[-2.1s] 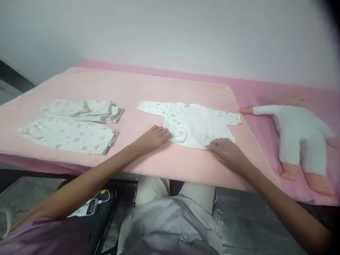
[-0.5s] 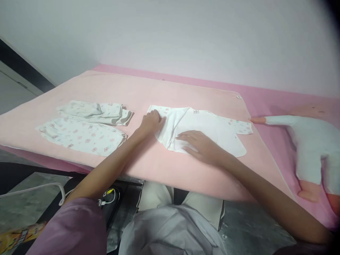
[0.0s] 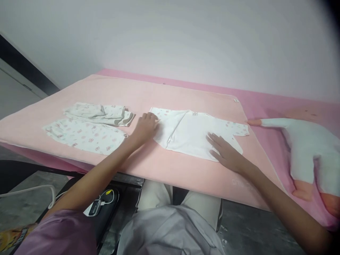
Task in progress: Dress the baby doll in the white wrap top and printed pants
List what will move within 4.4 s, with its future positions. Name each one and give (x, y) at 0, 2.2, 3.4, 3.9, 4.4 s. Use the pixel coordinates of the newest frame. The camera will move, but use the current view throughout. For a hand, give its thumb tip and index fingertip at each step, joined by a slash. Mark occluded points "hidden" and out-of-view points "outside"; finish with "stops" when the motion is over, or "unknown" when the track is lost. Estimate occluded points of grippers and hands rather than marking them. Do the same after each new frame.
white wrap top: (193, 134) (187, 131) (186, 135) (186, 134) (183, 133)
baby doll: (312, 143) (214, 125) (210, 131) stops
left hand: (159, 125)/(158, 121) (186, 109)/(182, 107) (174, 115)/(170, 117) (171, 110)/(169, 114) (180, 110)/(179, 109)
right hand: (211, 152)/(206, 137) (237, 118)/(239, 118) (192, 114)/(192, 111) (187, 112)/(191, 110) (221, 117)/(217, 108)

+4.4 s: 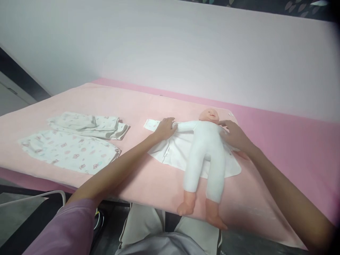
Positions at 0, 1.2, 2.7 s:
white wrap top: (180, 147) (170, 129) (170, 136)
baby doll: (207, 146) (189, 140) (197, 141)
left hand: (176, 124)/(176, 122) (218, 137)/(216, 132) (156, 128)/(159, 123)
right hand: (217, 132)/(214, 123) (205, 145)/(207, 149) (219, 141)/(218, 140)

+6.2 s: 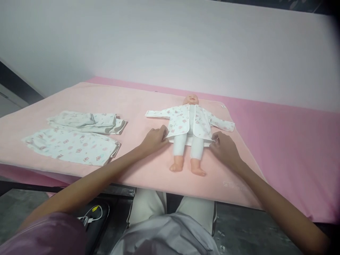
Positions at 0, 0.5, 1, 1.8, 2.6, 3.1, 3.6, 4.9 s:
white wrap top: (190, 122) (191, 115) (190, 122) (173, 123) stops
printed baby pants: (72, 147) (72, 147) (72, 147) (72, 147) (68, 149) hidden (245, 101) (221, 130)
left hand: (169, 138)/(167, 135) (186, 128)/(184, 128) (166, 114)/(163, 113) (157, 112)/(155, 104) (22, 130)/(5, 134) unknown
right hand: (213, 144)/(213, 141) (196, 132)/(202, 133) (222, 126)/(221, 122) (206, 140)/(206, 123) (194, 244)/(184, 245) unknown

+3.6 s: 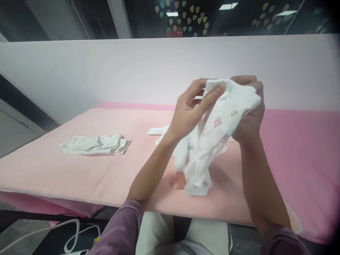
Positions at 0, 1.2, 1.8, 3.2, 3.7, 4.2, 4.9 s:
printed baby pants: (218, 127) (211, 147) (202, 143) (204, 140) (205, 128) (205, 129) (212, 126)
right hand: (221, 109)/(231, 99) (225, 142)/(225, 128) (204, 150)/(205, 138) (207, 110)/(199, 112) (219, 105)/(203, 109) (210, 120)/(199, 120) (218, 133)/(219, 124)

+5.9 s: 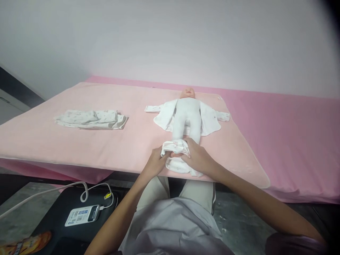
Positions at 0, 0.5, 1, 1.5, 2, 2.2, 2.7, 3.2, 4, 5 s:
printed baby pants: (179, 156) (189, 143) (189, 145) (189, 145) (189, 146) (189, 146) (190, 146) (191, 140) (189, 140) (189, 136)
left hand: (172, 149)/(174, 153) (170, 143)/(171, 133) (191, 137)/(188, 133) (190, 131)/(186, 131) (187, 140)/(188, 140) (190, 135)/(193, 138) (185, 142)/(189, 140) (185, 145)/(189, 141) (187, 141)/(192, 140) (188, 141)/(194, 138)
right hand: (183, 154)/(181, 145) (190, 135)/(191, 134) (195, 132)/(196, 136) (194, 128)/(195, 139) (193, 139)/(197, 141) (195, 141)/(194, 143) (193, 141)/(188, 133) (195, 128)/(192, 132) (196, 128)/(187, 132) unknown

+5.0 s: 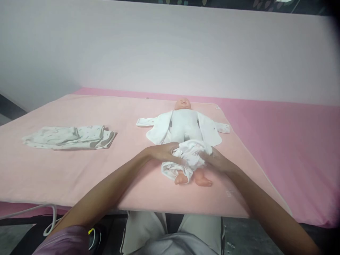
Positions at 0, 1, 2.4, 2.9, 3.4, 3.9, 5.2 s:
printed baby pants: (189, 157) (189, 163) (199, 173) (207, 180) (200, 174) (196, 170) (194, 166)
left hand: (188, 165)/(194, 159) (189, 155)/(193, 152) (197, 167)/(195, 168) (207, 179)/(208, 167) (199, 171)/(204, 167) (192, 170)/(198, 158) (189, 155)/(184, 157)

